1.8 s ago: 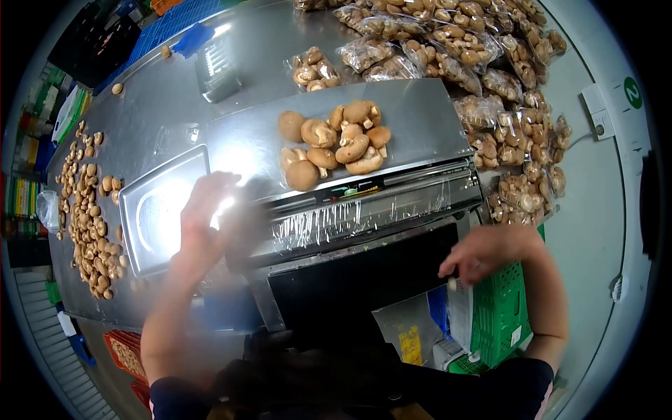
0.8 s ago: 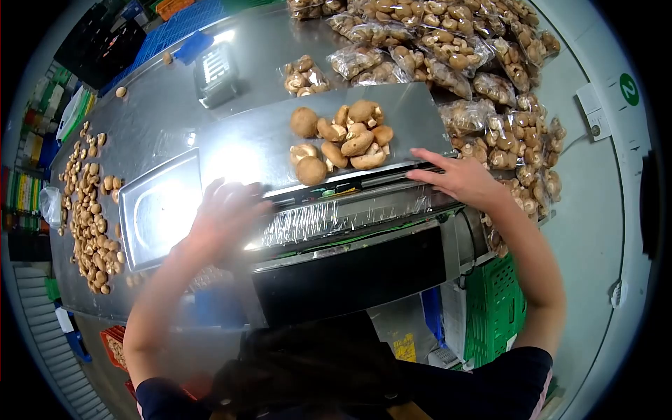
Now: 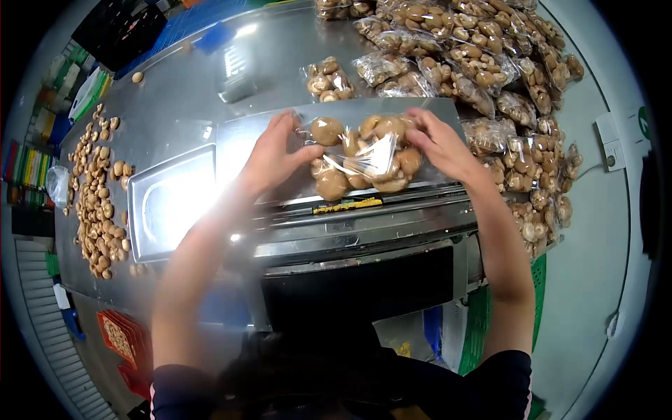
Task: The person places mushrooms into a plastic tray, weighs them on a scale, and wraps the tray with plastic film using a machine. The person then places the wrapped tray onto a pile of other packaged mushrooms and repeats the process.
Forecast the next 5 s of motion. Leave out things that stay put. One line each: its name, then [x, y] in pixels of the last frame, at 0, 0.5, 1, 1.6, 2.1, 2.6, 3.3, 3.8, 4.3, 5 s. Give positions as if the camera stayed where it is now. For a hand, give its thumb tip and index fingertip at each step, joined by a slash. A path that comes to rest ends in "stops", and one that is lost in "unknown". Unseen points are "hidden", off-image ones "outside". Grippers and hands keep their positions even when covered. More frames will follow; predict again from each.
clear tray of mushrooms: [362, 155] [361, 286] [317, 344] [300, 398] [310, 365] [568, 228] [518, 226] hidden hidden hidden
sheet of plastic film: [362, 153] [359, 283] [317, 341] [295, 394] [305, 354] [568, 226] hidden hidden hidden hidden
left hand: [315, 151]/[297, 135] [300, 275]/[294, 272] [244, 317]/[240, 335] [274, 364]/[280, 344] [333, 388]/[359, 370] [303, 338]/[312, 332] [236, 334]/[239, 338] [139, 283]/[130, 267] [131, 253]/[131, 248] [114, 249]/[109, 243]
right hand: [408, 137]/[416, 133] [410, 270]/[415, 266] [403, 310]/[406, 331] [278, 375]/[278, 372] [340, 367]/[335, 339] [587, 263]/[570, 250] [517, 242]/[515, 243] [140, 211]/[142, 205] [182, 151]/[183, 124] [175, 159]/[171, 127]

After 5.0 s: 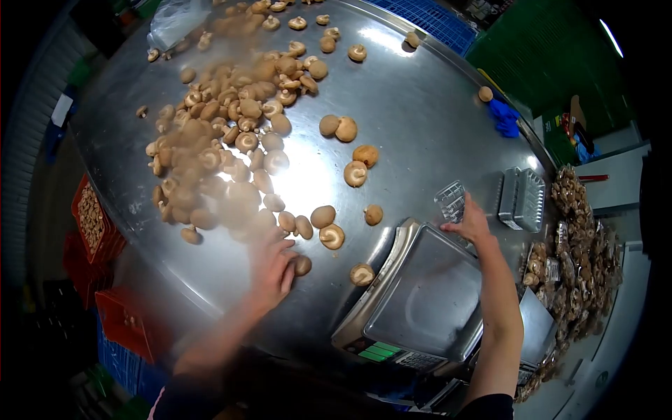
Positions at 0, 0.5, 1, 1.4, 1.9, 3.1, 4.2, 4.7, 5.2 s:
clear plastic tray: [454, 205] [452, 203] [499, 274] [378, 297] [308, 304] [269, 228] [357, 277] [433, 300] [444, 312]
bunch of brown mushrooms: hidden hidden hidden hidden [246, 229] [255, 221] [360, 278] [443, 296] [451, 311]
orange-brown mushroom: [365, 155] [365, 155] [363, 152] [232, 242] hidden hidden hidden hidden hidden
small brown mushroom: hidden hidden hidden hidden hidden hidden [326, 314] [357, 383] [357, 383]
large brown mushroom: hidden hidden hidden hidden hidden hidden [399, 306] [484, 310] [502, 302]
left hand: [292, 265]/[295, 256] [295, 266]/[300, 258] [373, 163]/[377, 150] [215, 224]/[236, 216] [97, 339]/[106, 332] [243, 232]/[234, 206] [312, 300]/[319, 275] [456, 281]/[450, 275] [462, 324]/[473, 306]
right hand: [446, 227]/[466, 192] [450, 227]/[470, 191] [527, 297]/[513, 213] [383, 298]/[370, 271] [305, 314]/[312, 295] [291, 201]/[286, 190] [412, 295]/[405, 267] [460, 329]/[458, 318] [495, 317]/[505, 304]

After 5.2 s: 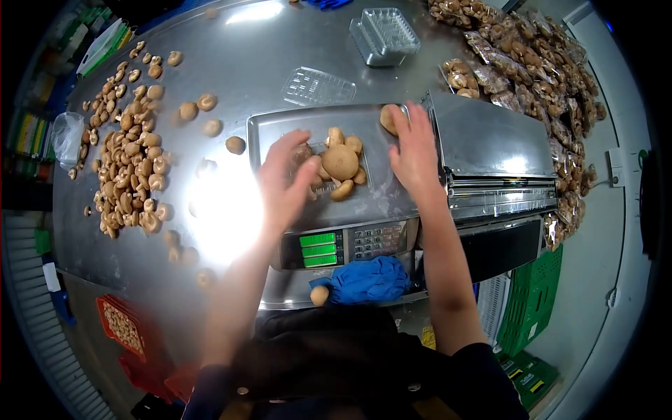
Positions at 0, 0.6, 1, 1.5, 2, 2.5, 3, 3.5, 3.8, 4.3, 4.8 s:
clear plastic tray: [331, 171] [318, 171] [318, 171] [318, 171] [318, 171] [318, 171] [318, 171] [326, 174] [407, 160] [515, 143] [517, 151]
bunch of brown mushrooms: [334, 165] [317, 168] [317, 168] [317, 168] [317, 168] [317, 168] [317, 168] [327, 171] [408, 157] [515, 141] [517, 149]
small brown mushroom: [319, 295] [319, 295] [319, 295] [307, 300] [268, 301] [255, 301] [242, 300] [242, 300] hidden hidden hidden
large brown mushroom: [391, 119] [265, 220] hidden hidden hidden hidden hidden hidden hidden hidden hidden
round brown mushroom: [235, 145] [235, 145] [235, 145] [235, 145] [235, 145] [221, 143] [302, 160] [318, 162] [397, 143] [517, 130] [518, 137]
left hand: [310, 161]/[307, 137] [244, 224]/[246, 192] [220, 247]/[211, 238] [197, 220]/[182, 208] [216, 175]/[210, 157] [235, 150]/[222, 129] [266, 174]/[256, 148] [280, 191]/[276, 165] [354, 172]/[347, 146] [506, 140]/[484, 126] [513, 150]/[489, 136]
right hand: [400, 139]/[396, 118] [293, 253]/[278, 241] [371, 191]/[370, 181] [316, 305]/[302, 300] [279, 308]/[264, 296] [308, 279]/[300, 271] [363, 160]/[381, 136] [362, 163]/[391, 139] [458, 152]/[471, 126] [541, 139]/[539, 125] [544, 146]/[536, 132]

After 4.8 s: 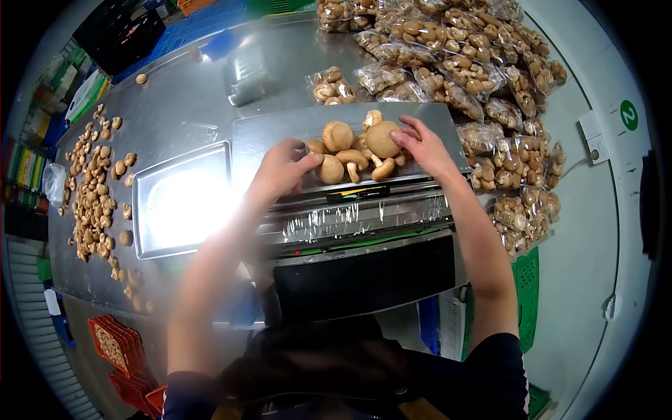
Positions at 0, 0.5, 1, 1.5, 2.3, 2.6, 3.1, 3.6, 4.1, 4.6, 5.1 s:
clear plastic tray: [355, 152] [358, 150] [358, 150] [358, 150] [368, 172] [377, 267] [339, 301] [315, 342] [349, 406] [358, 369] [569, 138]
bunch of brown mushrooms: [355, 149] [357, 148] [357, 148] [357, 148] [368, 172] [377, 267] [339, 301] [315, 342] [349, 406] [357, 369] [569, 138]
sheet of plastic film: [352, 218] [359, 220] [347, 215] [369, 224] [368, 169] [377, 264] [346, 299] [315, 342] [349, 405] [355, 369] [569, 138]
left hand: [318, 155]/[301, 147] [267, 226]/[289, 207] [207, 247]/[211, 235] [262, 249]/[272, 248] [309, 154]/[302, 166] [317, 243]/[313, 258] [267, 274]/[265, 281] [277, 333]/[280, 339] [341, 380]/[350, 355] [350, 331]/[369, 335] [292, 310]/[307, 314]
right hand: [392, 132]/[401, 118] [452, 199]/[435, 192] [463, 191]/[453, 186] [471, 228]/[462, 219] [423, 144]/[426, 152] [433, 242]/[434, 251] [411, 267]/[415, 282] [340, 331]/[343, 330] [299, 374]/[296, 374] [378, 326]/[361, 328] [528, 187]/[514, 179]

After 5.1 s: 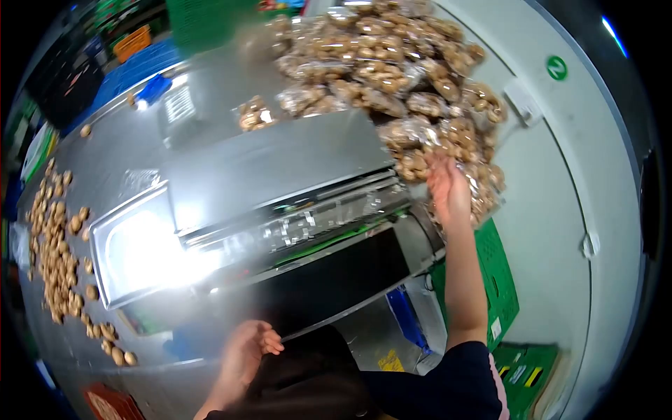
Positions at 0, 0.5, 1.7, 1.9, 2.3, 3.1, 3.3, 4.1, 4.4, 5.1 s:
left hand: [251, 325]/[267, 327] [129, 350]/[113, 344] [79, 325]/[72, 318] [61, 291]/[55, 284] [65, 265]/[63, 262] [64, 266]/[60, 262] [64, 260]/[58, 254] [62, 256]/[59, 251] [63, 258]/[61, 251] [67, 261]/[65, 258]
right hand: [453, 159]/[437, 157] [192, 253]/[210, 264] [140, 204]/[129, 178] stops

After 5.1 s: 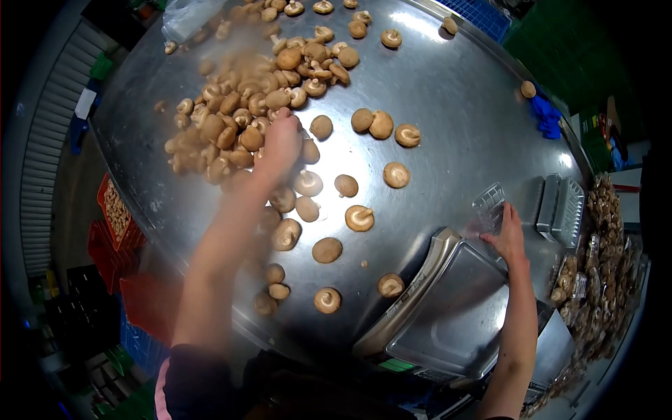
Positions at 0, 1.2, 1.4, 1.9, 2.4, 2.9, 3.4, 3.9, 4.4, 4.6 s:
clear plastic tray: [489, 207] [490, 211] [488, 214] [489, 213] [488, 213] [494, 221] [492, 208] [462, 188] [293, 333] [269, 332]
left hand: [295, 136]/[297, 129] [117, 316]/[115, 324] [139, 297]/[136, 296] [149, 268]/[145, 260] [187, 253]/[182, 240] [200, 272]/[197, 259] [211, 282]/[211, 273] [226, 292]/[225, 284] [275, 329]/[272, 299] [249, 318]/[257, 317]
right hand: [486, 239]/[507, 202] [486, 238]/[507, 199] [485, 240]/[506, 201] [486, 244]/[508, 205] [488, 242]/[511, 205] [503, 237]/[511, 221] [511, 223]/[512, 218] [486, 211]/[490, 208] [287, 346]/[285, 336] [277, 357]/[285, 331]

